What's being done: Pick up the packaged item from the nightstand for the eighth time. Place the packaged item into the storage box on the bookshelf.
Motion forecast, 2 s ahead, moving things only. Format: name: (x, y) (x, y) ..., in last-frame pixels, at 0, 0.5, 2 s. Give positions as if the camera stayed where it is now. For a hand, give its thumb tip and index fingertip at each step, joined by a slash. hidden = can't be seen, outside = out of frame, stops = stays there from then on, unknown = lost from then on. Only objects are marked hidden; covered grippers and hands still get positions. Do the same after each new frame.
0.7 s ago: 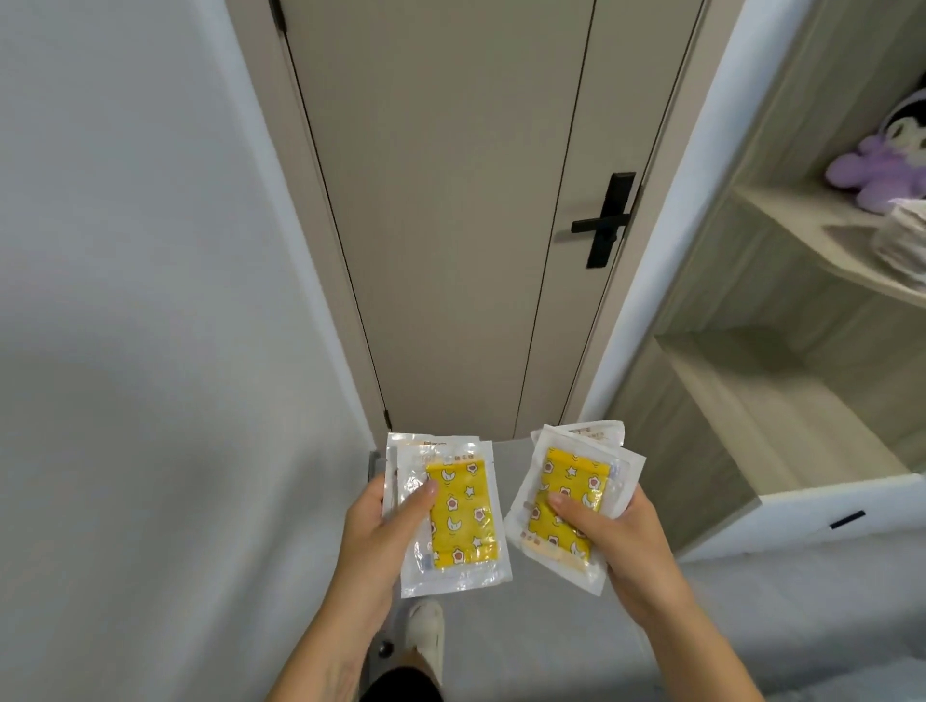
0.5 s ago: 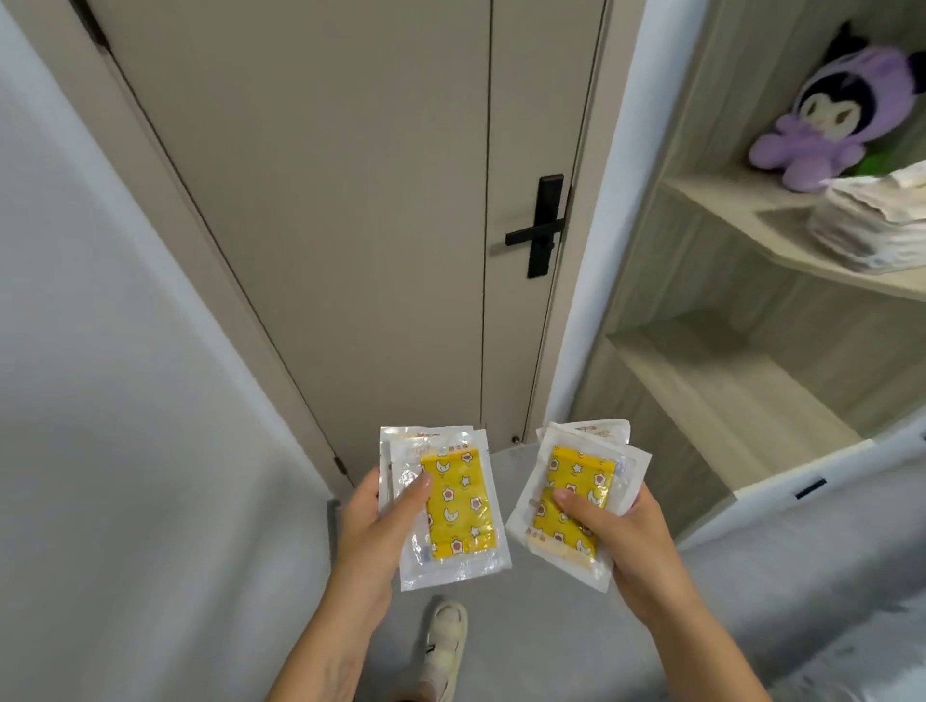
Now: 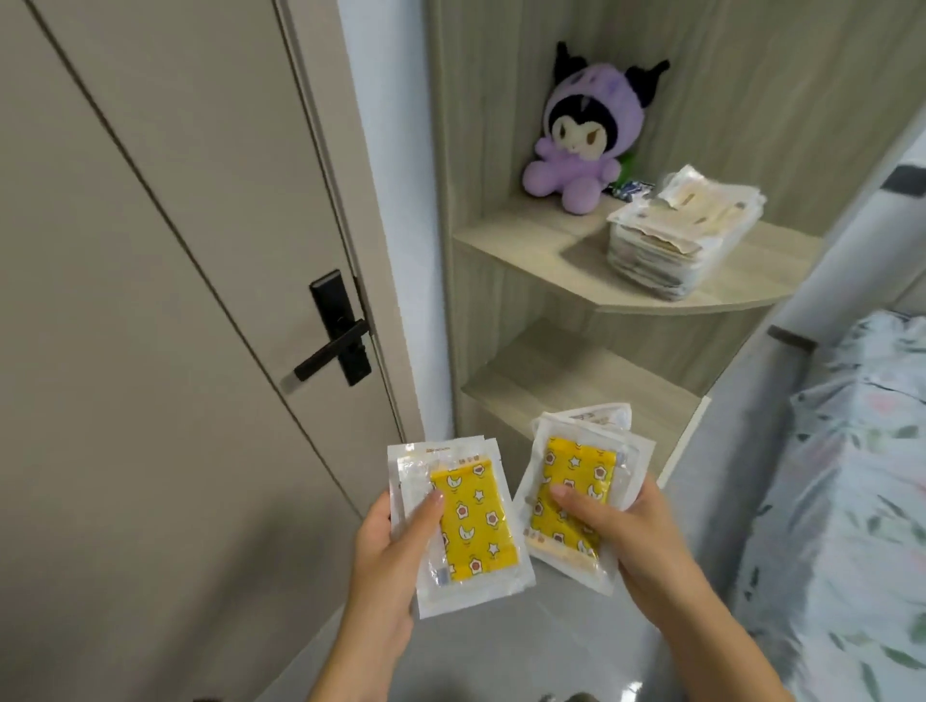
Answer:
bunch of yellow patterned packets: (463, 524) (669, 279) (678, 209)
bunch of yellow patterned packets: (579, 496) (779, 263) (707, 199)
left hand: (440, 498)/(435, 482) (662, 258)/(647, 257) (689, 197)/(622, 204)
right hand: (560, 496)/(567, 452) (770, 255)/(760, 241) (689, 184)/(697, 187)

